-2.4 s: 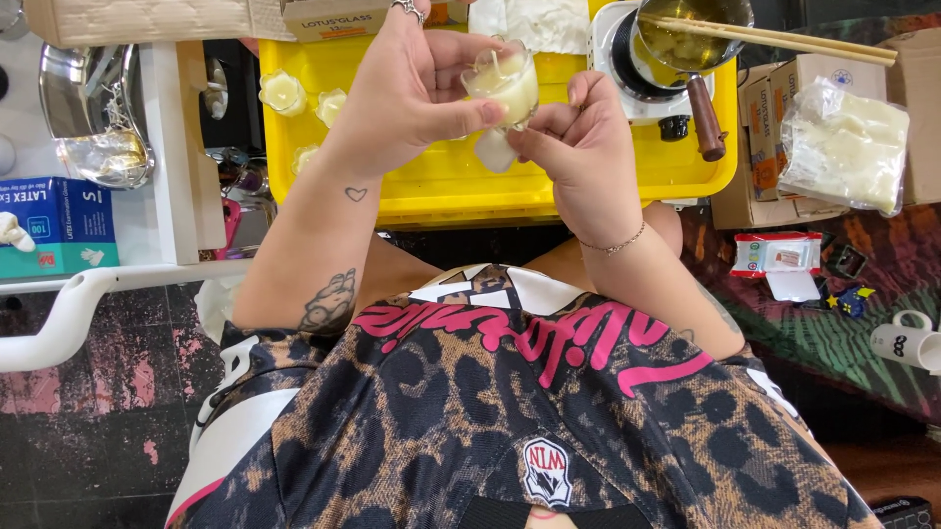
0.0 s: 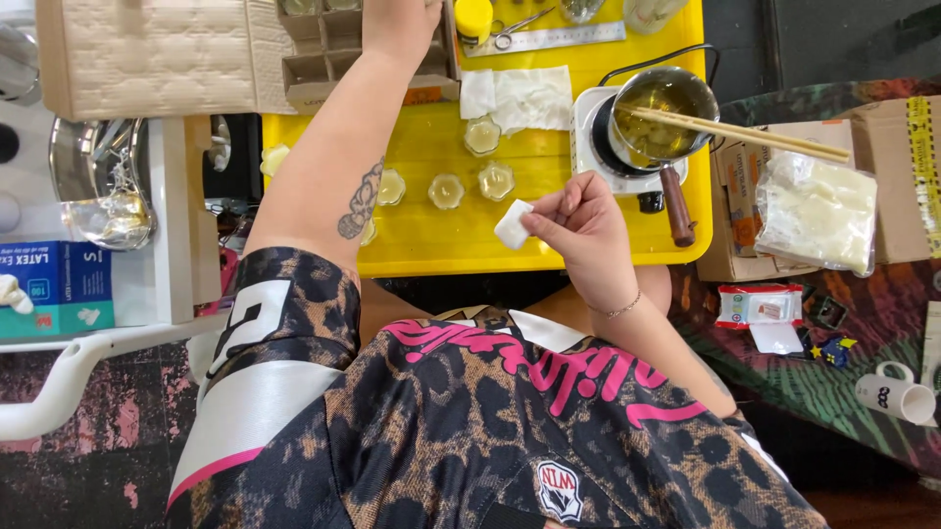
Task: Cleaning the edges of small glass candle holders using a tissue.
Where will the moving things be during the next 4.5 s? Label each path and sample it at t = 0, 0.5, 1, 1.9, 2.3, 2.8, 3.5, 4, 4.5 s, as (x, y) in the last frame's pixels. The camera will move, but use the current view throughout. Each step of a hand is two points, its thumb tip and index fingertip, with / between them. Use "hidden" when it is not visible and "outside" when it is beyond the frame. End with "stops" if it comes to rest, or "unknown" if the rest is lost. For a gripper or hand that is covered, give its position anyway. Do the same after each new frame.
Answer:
folded white tissue: (513, 225) (511, 226) (519, 221) (541, 203) (529, 199) (532, 173) (542, 171) (526, 174) (515, 175)
small glass candle holder: (481, 137) (481, 137) (481, 137) (484, 111) (469, 122) (482, 125) (496, 163) (494, 165) (488, 156)
right hand: (534, 219)/(568, 205) (532, 223)/(564, 207) (538, 217)/(572, 203) (561, 199)/(585, 184) (551, 197)/(565, 158) (550, 174)/(566, 127) (557, 171)/(591, 117) (537, 179)/(567, 132) (525, 189)/(542, 151)

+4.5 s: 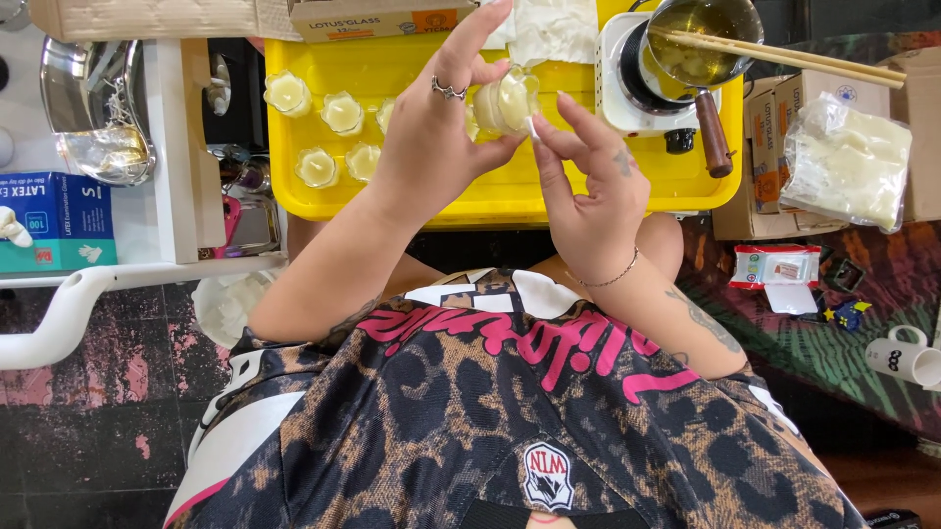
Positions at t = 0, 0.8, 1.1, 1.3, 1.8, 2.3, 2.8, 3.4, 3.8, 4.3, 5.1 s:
folded white tissue: (532, 128) (588, 130) (594, 134) (595, 134) (588, 136) (589, 137) (556, 141) (553, 140) (523, 145) (529, 160) (571, 135)
small glass candle holder: (504, 101) outside outside outside outside outside hidden hidden hidden hidden hidden
small glass candle holder: (288, 94) (288, 94) (288, 94) (288, 94) (288, 94) (288, 94) (288, 94) (276, 87) (459, 108) (523, 108) (517, 92)
left hand: (522, 134)/(486, 23) outside outside outside outside outside (292, 141)/(262, 65) (307, 114)/(275, 75) (477, 146)/(467, 76) (519, 152)/(499, 92) (482, 128)/(493, 73)
right hand: (542, 145)/(565, 100) (620, 125)/(643, 77) (624, 130)/(646, 88) (623, 129)/(645, 91) (617, 132)/(638, 92) (616, 131)/(639, 92) (578, 135)/(596, 95) (577, 132)/(595, 93) (547, 133)/(564, 92) (549, 137)/(585, 114) (601, 121)/(637, 98)

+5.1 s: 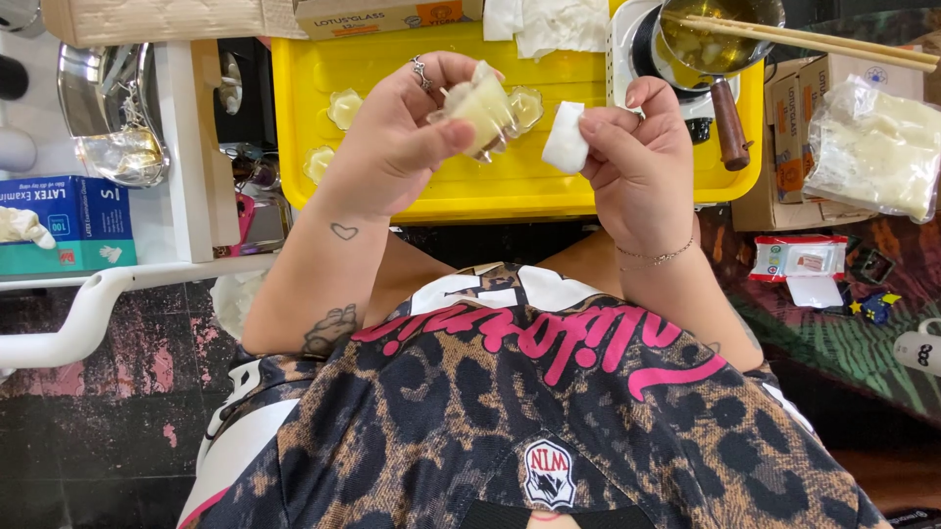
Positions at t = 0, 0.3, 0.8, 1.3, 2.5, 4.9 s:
folded white tissue: (566, 137) (567, 128) (566, 121) (543, 113) (538, 114) (569, 134)
small glass candle holder: (479, 112) (476, 99) (486, 107) (504, 122) (502, 132) hidden
left hand: (470, 135)/(482, 78) (462, 119)/(471, 61) (497, 136)/(481, 73) (510, 150)/(505, 85) (509, 166)/(500, 103) unknown
right hand: (595, 122)/(633, 97) (598, 117)/(634, 97) (593, 110)/(630, 95) (563, 109)/(598, 95) (556, 128)/(584, 133) (598, 123)/(628, 117)

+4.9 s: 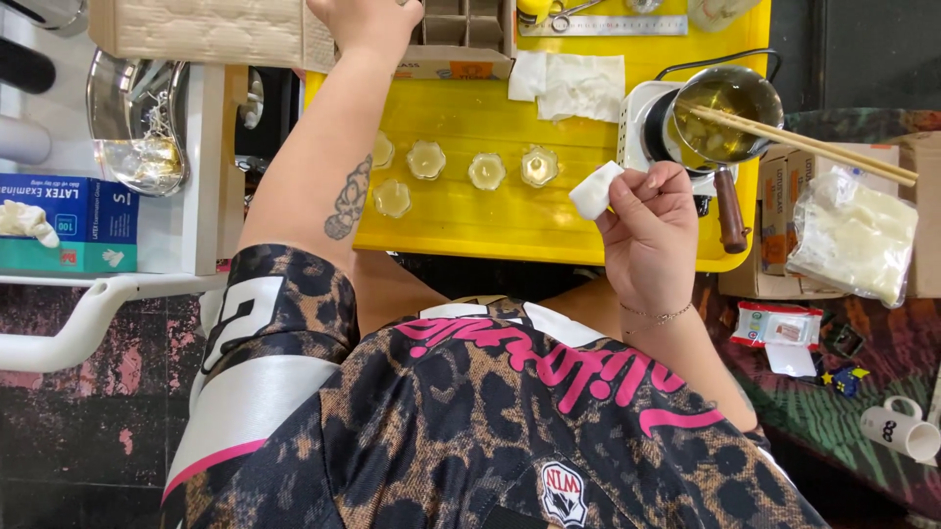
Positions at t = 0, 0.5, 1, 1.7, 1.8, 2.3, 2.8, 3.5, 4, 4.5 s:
folded white tissue: (595, 191) (590, 190) (584, 193) (577, 194) (577, 193) (569, 186) (538, 191) (546, 196) (565, 188) (596, 172)
small glass candle holder: (381, 151) (381, 151) (381, 151) (394, 144) (392, 144) (415, 113) (538, 161) (567, 166) (556, 154) (567, 165)
right hand: (623, 185)/(650, 183) (617, 183)/(644, 181) (609, 186)/(637, 183) (603, 187)/(630, 183) (604, 185)/(631, 182) (594, 180)/(621, 175) (563, 178)/(583, 170) (571, 178)/(588, 161) (594, 179)/(618, 153) (629, 170)/(651, 152)

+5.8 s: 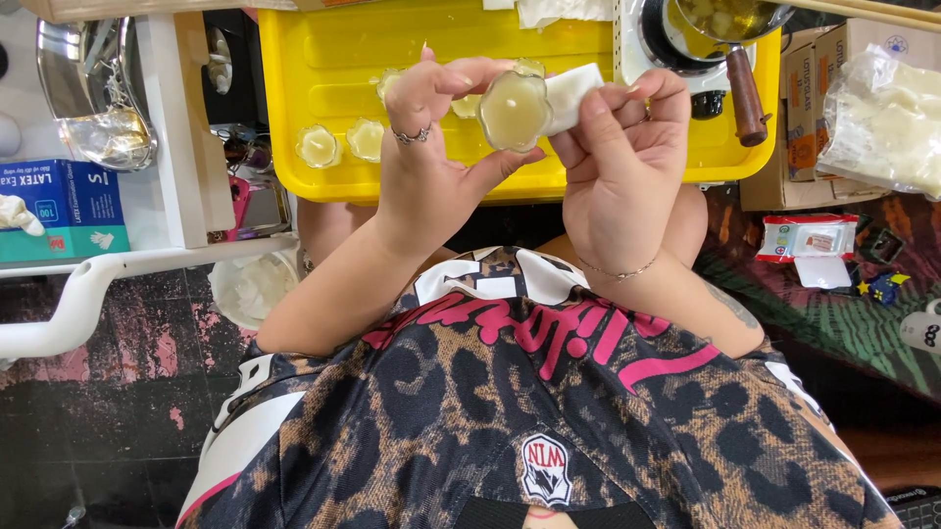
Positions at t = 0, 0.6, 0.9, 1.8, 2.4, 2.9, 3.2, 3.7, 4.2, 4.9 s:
folded white tissue: (572, 97) (592, 94) (563, 108) (562, 99) (553, 98) (589, 95) (589, 99) (579, 99) stops
small glass candle holder: (515, 110) (489, 99) (482, 95) (503, 104) (476, 96) outside outside hidden hidden outside
left hand: (536, 153)/(461, 89) (476, 140)/(405, 35) (475, 135)/(399, 45) (518, 136)/(456, 102) (504, 133)/(415, 83) outside outside outside outside (462, 141)/(460, 82)
right hand: (604, 101)/(638, 90) (634, 91)/(661, 84) (602, 99)/(627, 88) (583, 108)/(615, 99) (586, 97)/(614, 90) (616, 98)/(647, 94) (615, 101)/(645, 94) (603, 98)/(629, 93) stops

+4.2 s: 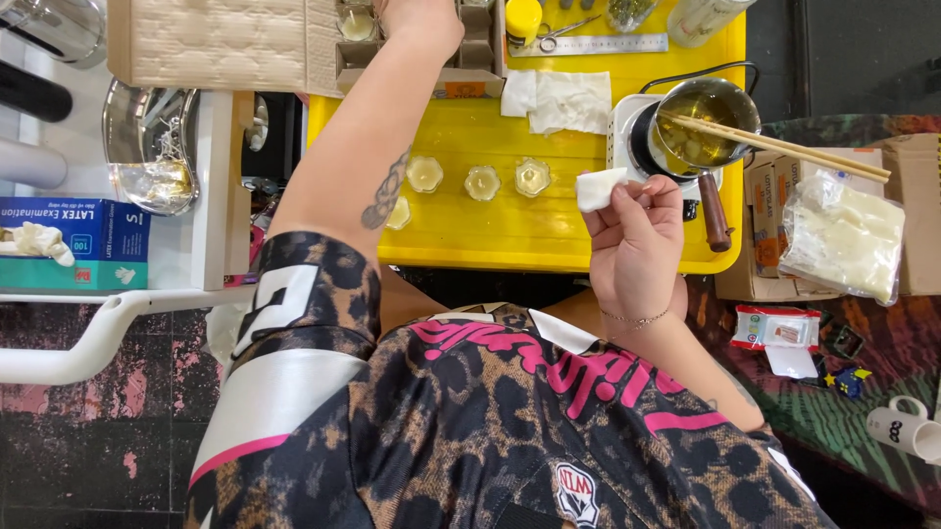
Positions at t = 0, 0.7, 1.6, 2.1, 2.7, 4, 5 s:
folded white tissue: (600, 190) (599, 188) (566, 204) (589, 188) (591, 187) (595, 188) (541, 179)
small glass candle holder: (482, 182) (489, 179) (512, 164) (507, 155) (487, 142) (479, 100) (497, 100)
left hand: (448, 25)/(435, 15) (484, 203)/(489, 154) (506, 204)/(489, 99) (504, 185)/(502, 95) (487, 169)/(491, 97) (482, 111)/(464, 70) (516, 194)/(516, 192)
right hand: (622, 192)/(647, 189) (622, 190)/(644, 187) (592, 196)/(614, 182) (615, 185)/(637, 174) (613, 184)/(632, 178) (617, 184)/(634, 181) (567, 199)/(560, 186)

